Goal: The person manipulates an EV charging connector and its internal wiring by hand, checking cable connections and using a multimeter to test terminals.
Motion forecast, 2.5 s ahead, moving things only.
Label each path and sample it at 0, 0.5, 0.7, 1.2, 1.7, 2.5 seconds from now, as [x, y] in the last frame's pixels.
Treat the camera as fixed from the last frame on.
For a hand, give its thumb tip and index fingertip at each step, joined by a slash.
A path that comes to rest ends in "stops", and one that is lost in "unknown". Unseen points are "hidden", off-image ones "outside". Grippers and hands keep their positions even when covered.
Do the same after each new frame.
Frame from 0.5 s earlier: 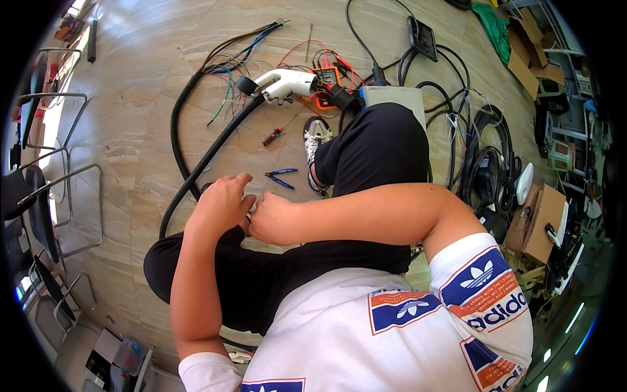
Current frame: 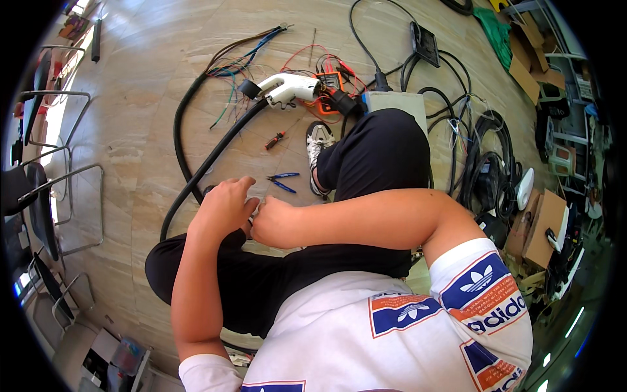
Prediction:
small metal part: [255, 213] [256, 213] [256, 213] [255, 213] [261, 221] [248, 196]
left hand: [253, 200]/[249, 183] [254, 200]/[250, 183] [254, 200]/[250, 183] [254, 200]/[250, 184] [255, 212]/[252, 191] [237, 207]/[237, 198]
right hand: [273, 234]/[272, 233] [274, 234]/[272, 229] [275, 234]/[249, 218] [271, 233]/[274, 231] [275, 249]/[274, 245] [260, 214]/[263, 199]

